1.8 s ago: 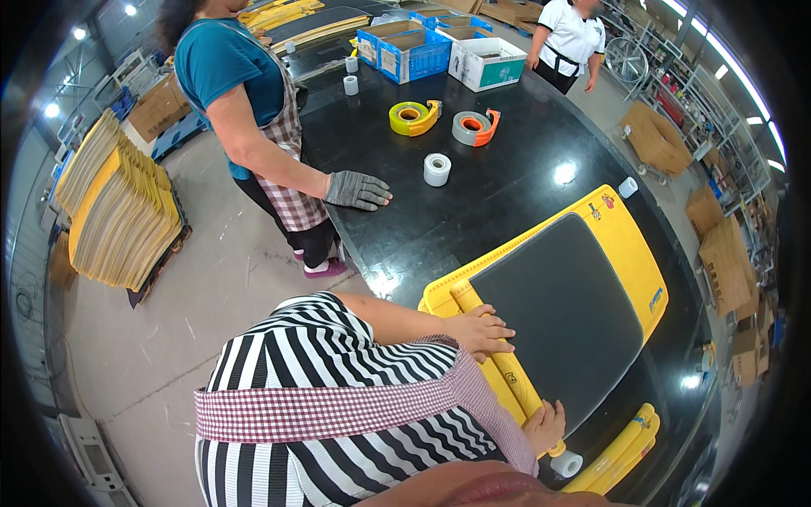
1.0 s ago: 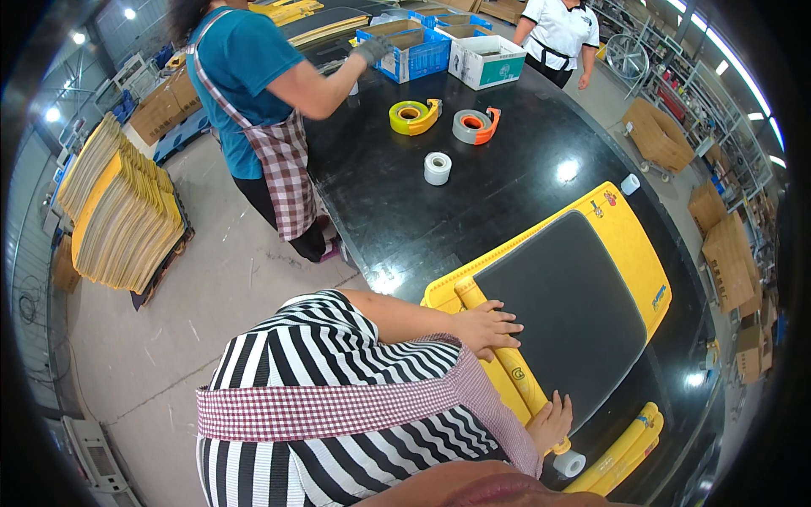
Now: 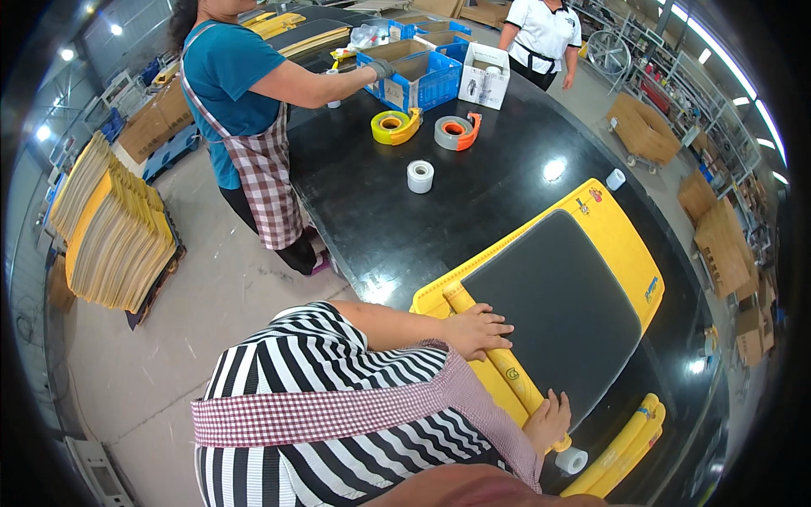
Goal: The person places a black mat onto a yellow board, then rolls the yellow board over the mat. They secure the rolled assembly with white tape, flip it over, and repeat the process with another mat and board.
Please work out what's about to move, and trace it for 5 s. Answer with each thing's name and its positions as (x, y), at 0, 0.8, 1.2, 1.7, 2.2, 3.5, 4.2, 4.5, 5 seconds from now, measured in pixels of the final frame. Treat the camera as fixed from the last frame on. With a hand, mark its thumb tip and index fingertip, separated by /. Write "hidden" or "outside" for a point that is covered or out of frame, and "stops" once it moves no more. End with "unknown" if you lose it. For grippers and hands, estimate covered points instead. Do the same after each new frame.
yellow mat with black backing, rolled up: (507, 365) (515, 364) (515, 365) (513, 362) (520, 358) (559, 322) (497, 382) (511, 368) (515, 365)
left hand: (486, 358)/(510, 344) (488, 354)/(514, 342) (489, 358)/(517, 338) (490, 359)/(518, 336) (515, 348)/(530, 326) (533, 318)/(545, 295) (475, 373)/(498, 347) (500, 350)/(503, 332) (505, 356)/(500, 337)
right hand: (548, 404)/(553, 395) (552, 399)/(564, 388) (553, 394)/(566, 383) (554, 391)/(566, 382) (528, 392)/(553, 375) (557, 350)/(579, 345) (505, 414)/(535, 399) (530, 390)/(552, 379) (537, 386)/(556, 375)

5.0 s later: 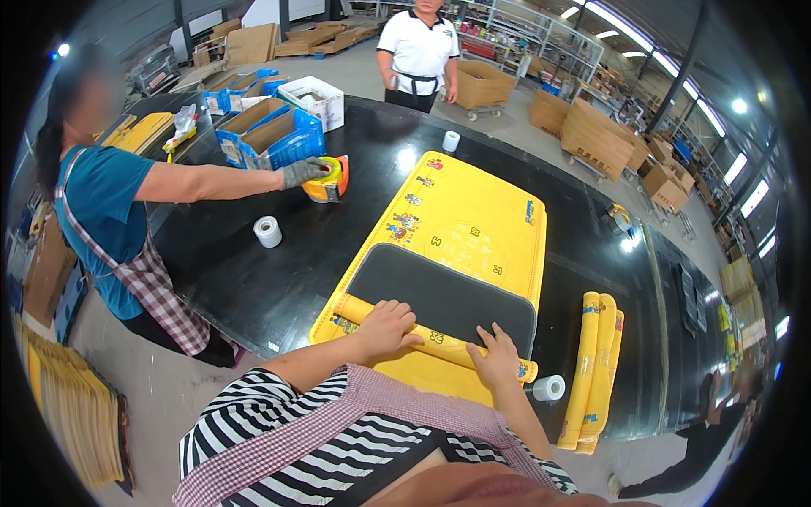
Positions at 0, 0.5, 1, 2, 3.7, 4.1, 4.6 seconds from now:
yellow mat with black backing, rolled up: (437, 341) (440, 332) (436, 327) (440, 331) (432, 364) (431, 371) (441, 356)
left hand: (421, 339)/(407, 327) (429, 317)/(414, 311) (375, 293)/(372, 288) (373, 298)/(369, 300) (392, 364)/(394, 335) (397, 377)/(407, 348) (419, 369)/(430, 340)
right hand: (469, 346)/(481, 328) (457, 353)/(472, 330) (527, 355)/(529, 350) (530, 351)/(531, 345) (441, 377)/(456, 361) (436, 387)/(453, 364) (449, 348)/(464, 346)

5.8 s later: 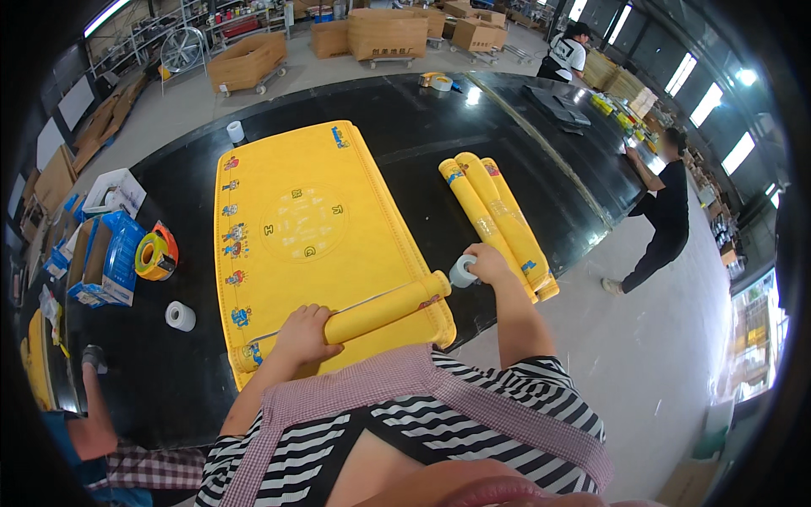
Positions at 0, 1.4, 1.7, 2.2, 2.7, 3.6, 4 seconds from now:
yellow mat with black backing, rolled up: (359, 319) (339, 327) (333, 327) (337, 332) (365, 329) (365, 341) (365, 352)
white roll of wrapping tape: (464, 270) (343, 290) (334, 298) (338, 343) (344, 357) (361, 374) (364, 378)
left hand: (340, 347)/(332, 316) (342, 339)/(329, 307) (325, 316)/(309, 277) (336, 309)/(331, 305) (332, 315)/(333, 314) (338, 319)/(334, 322) (325, 310)/(323, 309)
right hand: (469, 268)/(468, 256) (339, 282)/(337, 278) (333, 290)/(330, 287) (329, 329)/(322, 287) (343, 353)/(328, 298) (354, 373)/(342, 330) (359, 378)/(351, 353)

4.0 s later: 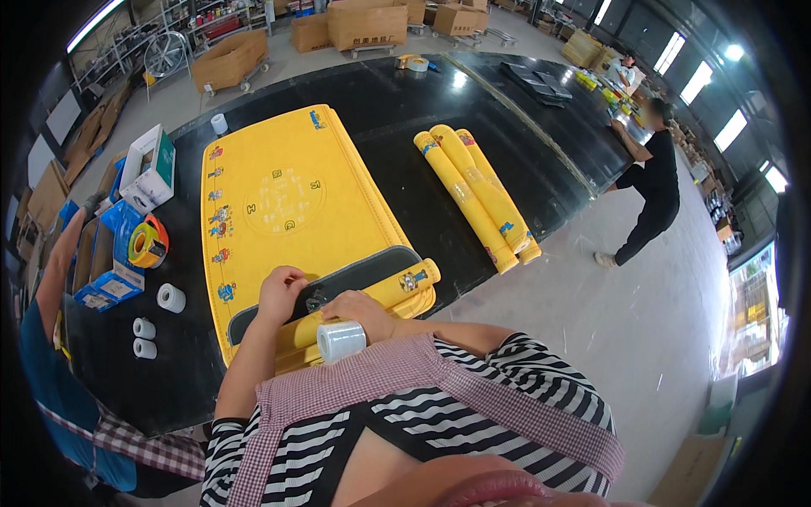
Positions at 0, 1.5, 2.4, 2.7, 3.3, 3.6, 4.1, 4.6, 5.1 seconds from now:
yellow mat with black backing, rolled up: (342, 317) (308, 278) (306, 266) (297, 262) (274, 223) (292, 258) (288, 252) (285, 228) (287, 227)
white roll of wrapping tape: (341, 342) (331, 312) (326, 286) (319, 286) (290, 238) (319, 288) (299, 233) (290, 244) (442, 236)
left hand: (305, 282)/(303, 281) (307, 298)/(290, 273) (305, 284)/(295, 266) (281, 258)/(274, 251) (271, 239)/(263, 217) (290, 276)/(281, 254) (286, 263)/(279, 240) (282, 247)/(274, 225) (278, 248)/(268, 228)
right hand: (338, 344)/(328, 318) (322, 311)/(310, 294) (317, 288)/(304, 270) (315, 292)/(299, 269) (285, 243)/(273, 226) (314, 285)/(294, 267) (294, 250)/(288, 229) (287, 243)/(278, 232) (448, 231)/(450, 227)

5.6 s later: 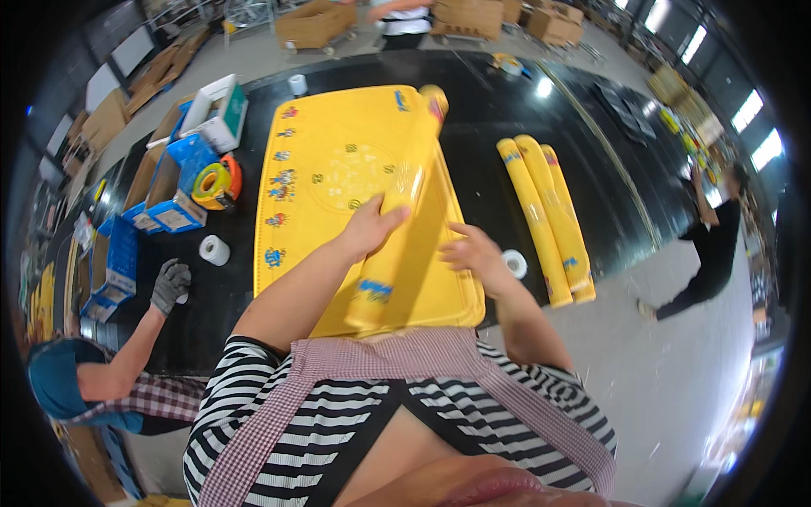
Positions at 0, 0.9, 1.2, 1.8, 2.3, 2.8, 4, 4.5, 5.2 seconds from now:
yellow mat with black backing, rolled up: (400, 207) (553, 195) (555, 198) (547, 172) (554, 188) (560, 194) (554, 210) stops
white roll of wrapping tape: (513, 264) (513, 264) (513, 264) (513, 264) (513, 264) (513, 264) (513, 264) (498, 267) (531, 265)
stack of flat yellow printed mats: (359, 209) (359, 209) (359, 209) (359, 209) (359, 209) (359, 209) (359, 219) (352, 227) (354, 219)
left hand: (410, 212)/(400, 196) (292, 295)/(258, 278) (296, 294)/(266, 277) (302, 289)/(269, 273) (302, 292)/(268, 275) (301, 289)/(269, 274) (289, 286)/(266, 281) (282, 302)/(268, 292) (285, 295)/(268, 288)
right hand: (456, 247)/(451, 229) (564, 241)/(580, 225) (557, 252)/(583, 234) (556, 247)/(578, 233) (560, 249)/(583, 235) (566, 246)/(588, 232) (558, 260)/(579, 243) (489, 276)/(490, 240) (463, 248)/(472, 247)

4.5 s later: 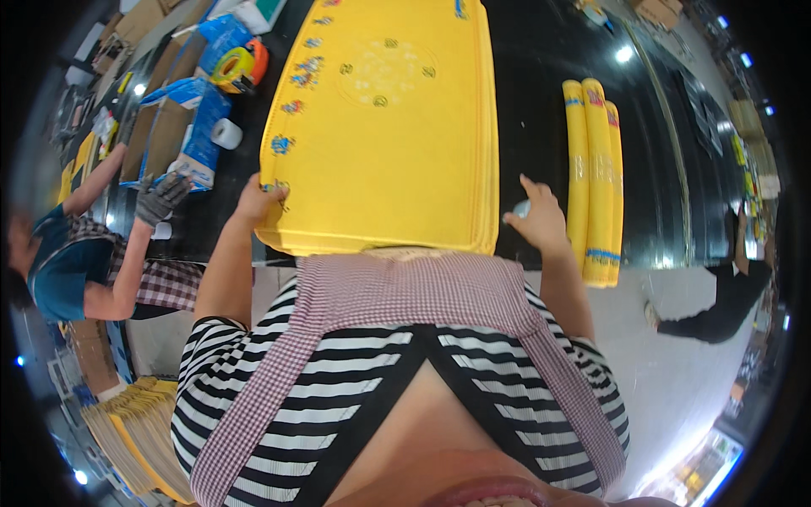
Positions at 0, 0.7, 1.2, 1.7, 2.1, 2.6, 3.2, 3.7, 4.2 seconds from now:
yellow mat with black backing, rolled up: (599, 175) (599, 175) (599, 175) (599, 175) (599, 175) (564, 163) (593, 165) (601, 169) (599, 170)
white roll of wrapping tape: (522, 210) (558, 223) stops
stack of flat yellow printed mats: (380, 124) (374, 121) (380, 138) (423, 143) (423, 134) (431, 128) stops
left hand: (287, 189)/(276, 177) (292, 183)/(278, 173) (287, 176)/(277, 173) (304, 193)/(284, 178) (291, 186)/(279, 177) (290, 186)/(277, 182) (300, 196)/(285, 184) (295, 192)/(284, 183) (294, 190)/(279, 185)
right hand: (511, 217)/(524, 178) (492, 177)/(504, 179) (477, 163)/(476, 155) (494, 170)/(512, 165) (579, 232)/(602, 223) (555, 266)/(578, 251) (615, 255)/(609, 252) (630, 262)/(603, 253) (625, 257)/(606, 250)

